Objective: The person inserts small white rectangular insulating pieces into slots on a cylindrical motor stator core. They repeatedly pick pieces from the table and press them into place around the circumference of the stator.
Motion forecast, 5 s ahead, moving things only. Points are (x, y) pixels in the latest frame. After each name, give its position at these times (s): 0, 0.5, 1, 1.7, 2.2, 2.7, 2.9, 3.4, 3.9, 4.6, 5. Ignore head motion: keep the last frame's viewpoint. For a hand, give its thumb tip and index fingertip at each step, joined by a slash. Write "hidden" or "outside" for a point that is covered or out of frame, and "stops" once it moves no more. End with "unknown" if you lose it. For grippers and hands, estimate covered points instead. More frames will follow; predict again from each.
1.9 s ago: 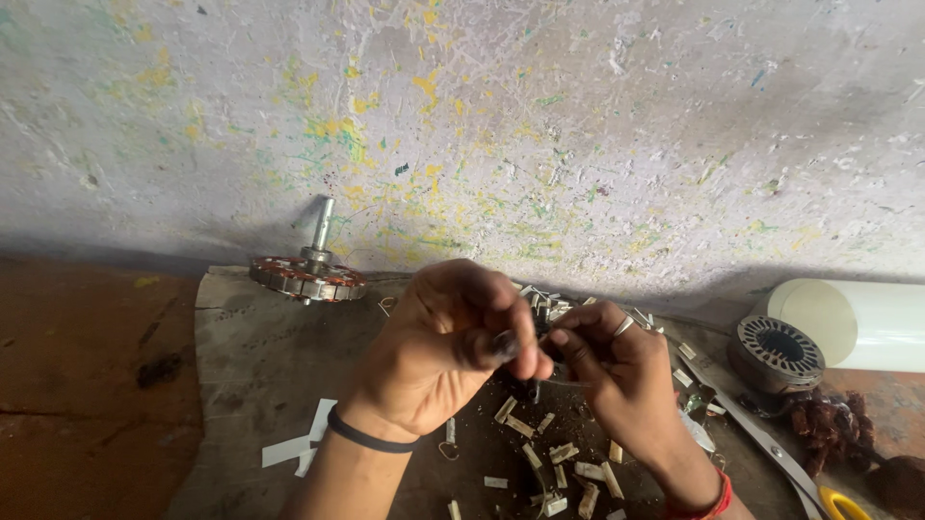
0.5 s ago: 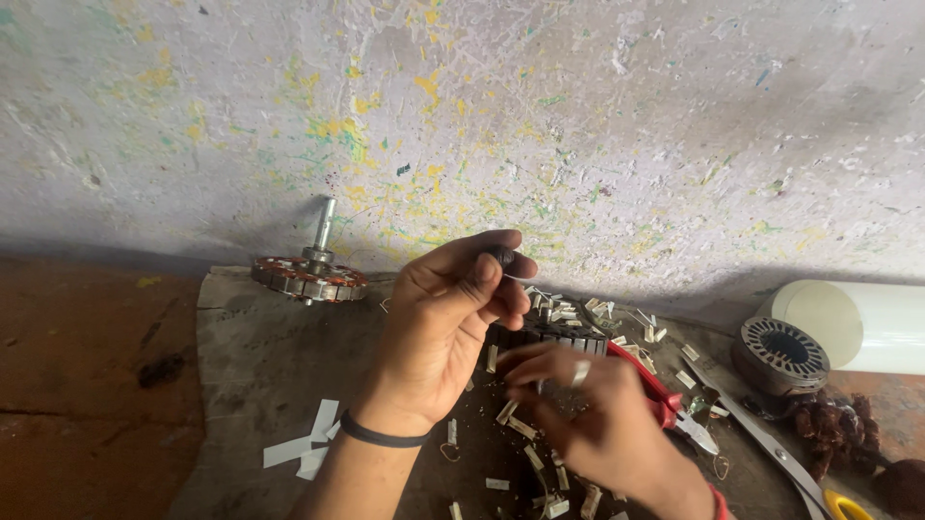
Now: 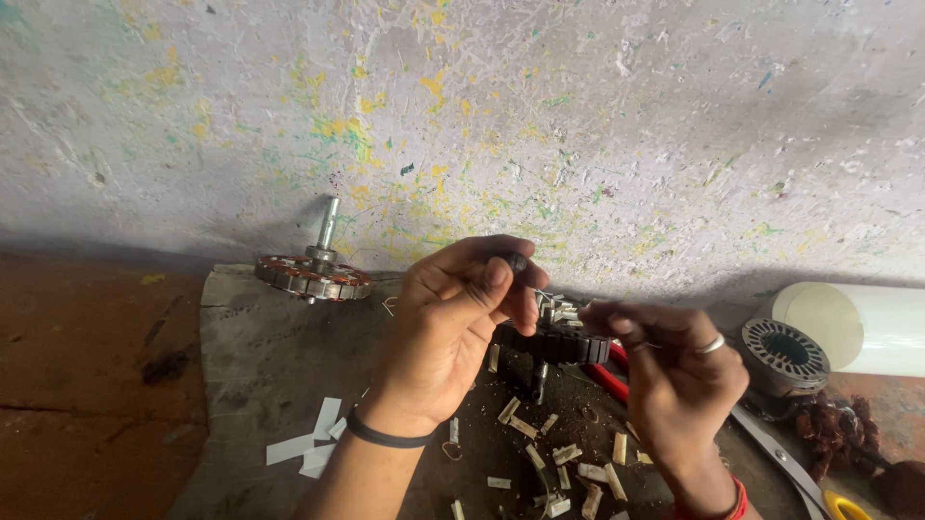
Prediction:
small dark bundle of copper wire: (512, 264) (536, 278) (529, 272) (557, 298) (580, 298) (574, 313) (593, 313) (599, 307) (592, 311) (584, 323) (592, 341)
left hand: (500, 270)/(525, 250) (537, 281)/(550, 269) (525, 274)/(537, 260) (556, 305)/(557, 288) (589, 304)/(586, 287) (585, 317)/(581, 301) (595, 325)/(594, 308) (600, 319)/(599, 301) (597, 316)/(599, 303) (589, 327)/(591, 313) (599, 346)/(596, 334)
right hand: (623, 322)/(625, 313) (659, 301)/(665, 306) (691, 474)/(666, 466) (567, 335)/(588, 285) (581, 323)/(582, 310) (614, 335)/(618, 319) (617, 320)/(622, 307) (619, 316)/(618, 302) (600, 327)/(591, 313) (578, 358)/(574, 343) (621, 340)/(609, 324)

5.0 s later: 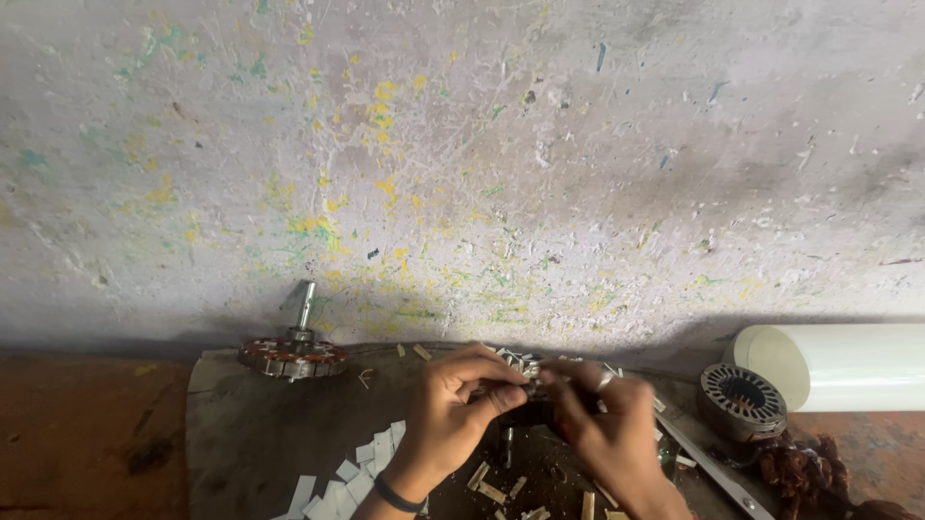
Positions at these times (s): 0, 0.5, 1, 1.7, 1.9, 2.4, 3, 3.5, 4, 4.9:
small dark bundle of copper wire: (520, 389) (508, 368) (514, 372) (506, 361) (506, 360) (537, 396) (526, 370) (504, 359) (520, 375) (518, 378)
left hand: (526, 393)/(524, 383) (510, 371)/(507, 359) (517, 375)/(513, 363) (506, 362)/(508, 350) (507, 361)/(507, 349) (532, 400)/(535, 388) (527, 385)/(528, 361) (503, 361)/(502, 348) (522, 378)/(521, 366) (520, 381)/(520, 368)
right hand: (553, 386)/(543, 373) (537, 392)/(544, 375) (530, 389)/(532, 363) (525, 396)/(522, 382) (518, 414)/(512, 390) (554, 379)/(552, 365) (536, 382)/(535, 363) (519, 409)/(513, 393) (530, 394)/(524, 376) (543, 395)/(539, 382)

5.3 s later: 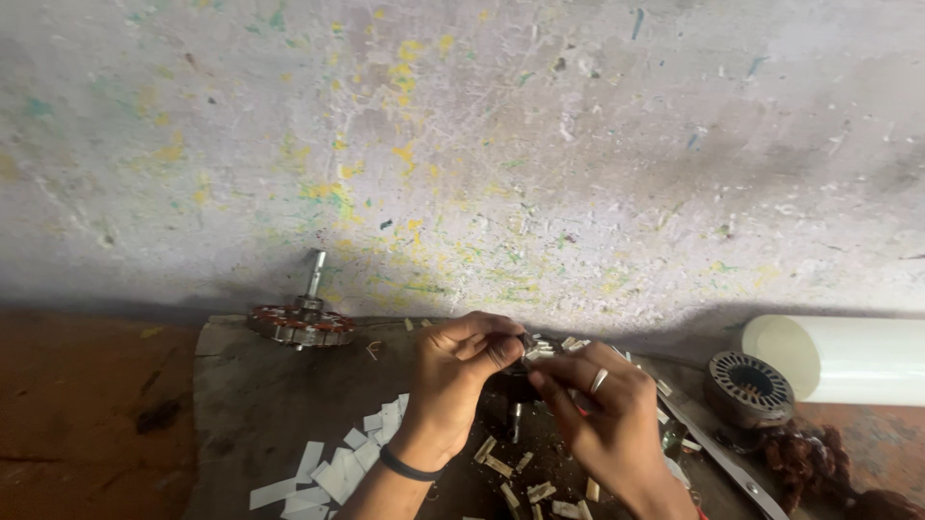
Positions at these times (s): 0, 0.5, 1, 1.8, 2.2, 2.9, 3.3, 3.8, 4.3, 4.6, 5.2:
small dark bundle of copper wire: (522, 342) (544, 375) (531, 360) (546, 372) (513, 417) (479, 315) (513, 349) (473, 346) (451, 446) (431, 379) (458, 376)
left hand: (519, 347)/(516, 331) (545, 381)/(547, 363) (530, 363)/(527, 351) (549, 379)/(558, 364) (509, 426)/(520, 414) (469, 324)/(478, 309) (506, 355)/(517, 338) (457, 350)/(472, 339) (437, 438)/(455, 435) (416, 378)/(434, 364) (438, 379)/(462, 361)
right hand: (538, 379)/(533, 366) (565, 352)/(567, 343) (554, 373)/(552, 360) (548, 402)/(546, 387) (513, 432)/(527, 431) (526, 382)/(526, 355) (554, 343)/(553, 335) (531, 403)/(522, 395) (544, 346)/(546, 333) (545, 359)/(538, 361) (544, 389)/(540, 388)

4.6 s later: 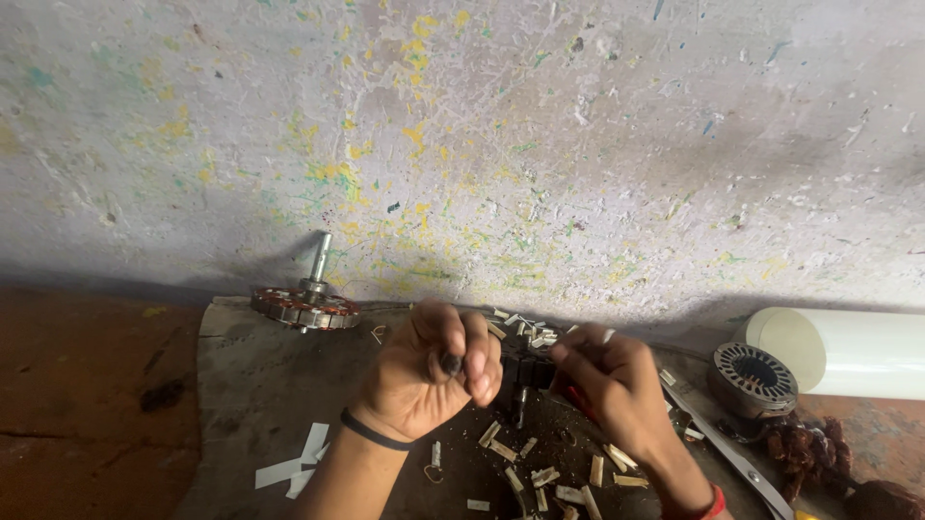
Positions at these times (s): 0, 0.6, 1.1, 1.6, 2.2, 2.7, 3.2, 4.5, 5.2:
small dark bundle of copper wire: (451, 364) (478, 362) (522, 369) (507, 350) (500, 333) (504, 336) (474, 293) (555, 359) (531, 353)
left hand: (437, 363)/(454, 350) (458, 365)/(482, 347) (508, 373)/(526, 359) (489, 353)/(509, 336) (484, 333)/(501, 321) (487, 337)/(505, 323) (461, 297)/(475, 288) (556, 366)/(557, 355) (534, 351)/(536, 343)
right hand: (559, 350)/(551, 353) (557, 379)/(553, 379) (561, 352)/(555, 351) (514, 435)/(510, 433) (587, 331)/(585, 335) (637, 319)/(639, 322) (588, 398)/(596, 413) (570, 351)/(564, 339) (554, 374)/(547, 367)

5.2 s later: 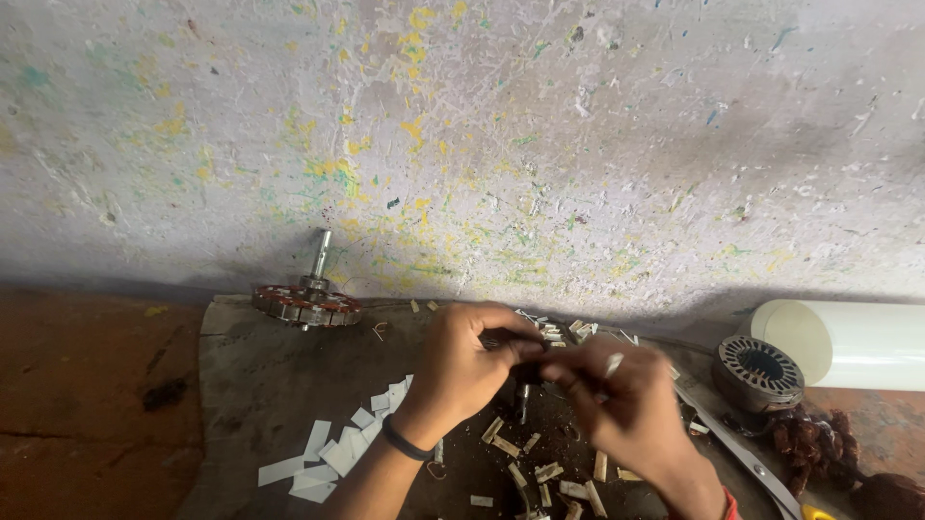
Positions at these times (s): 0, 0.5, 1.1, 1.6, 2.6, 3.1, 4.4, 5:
small dark bundle of copper wire: (532, 348) (549, 364) (528, 341) (536, 337) (548, 367) (527, 338) (507, 352) (502, 402)
left hand: (535, 347)/(537, 338) (547, 368)/(544, 356) (540, 343)/(538, 336) (535, 340)/(534, 327) (538, 368)/(540, 343) (514, 340)/(506, 319) (499, 349)/(492, 325) (489, 397)/(487, 366)
right hand: (555, 370)/(548, 363) (572, 355)/(568, 344) (542, 381)/(537, 374) (537, 371)/(537, 357) (521, 397)/(538, 392) (541, 349)/(543, 332) (551, 398)/(543, 375) (541, 420)/(538, 400)

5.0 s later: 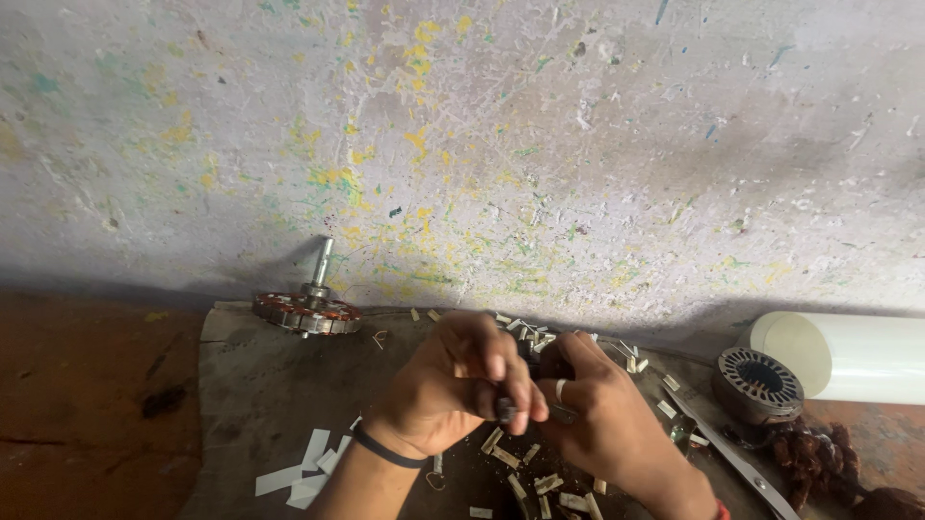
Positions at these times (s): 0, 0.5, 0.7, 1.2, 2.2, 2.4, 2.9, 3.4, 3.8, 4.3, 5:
small dark bundle of copper wire: (504, 409) (475, 476) (487, 421) (498, 303) (549, 357) (527, 345) (524, 345) (540, 360) (542, 349) (539, 350) (497, 313)
left hand: (492, 404)/(490, 373) (464, 443)/(469, 429) (475, 411)/(477, 386) (495, 310)/(484, 292) (550, 365)/(538, 349) (538, 343)/(521, 340) (518, 345)/(500, 350) (530, 360)/(494, 368) (533, 345)/(485, 342) (527, 341)/(482, 334) (488, 316)/(454, 317)
right hand: (540, 427)/(537, 408) (561, 345)/(566, 327) (580, 341)/(574, 347) (537, 469)/(524, 457) (567, 355)/(568, 340) (541, 387)/(536, 370) (545, 382)/(542, 368) (563, 371)/(559, 358) (531, 400)/(527, 384) (527, 399)/(512, 377) (554, 395)/(559, 389)

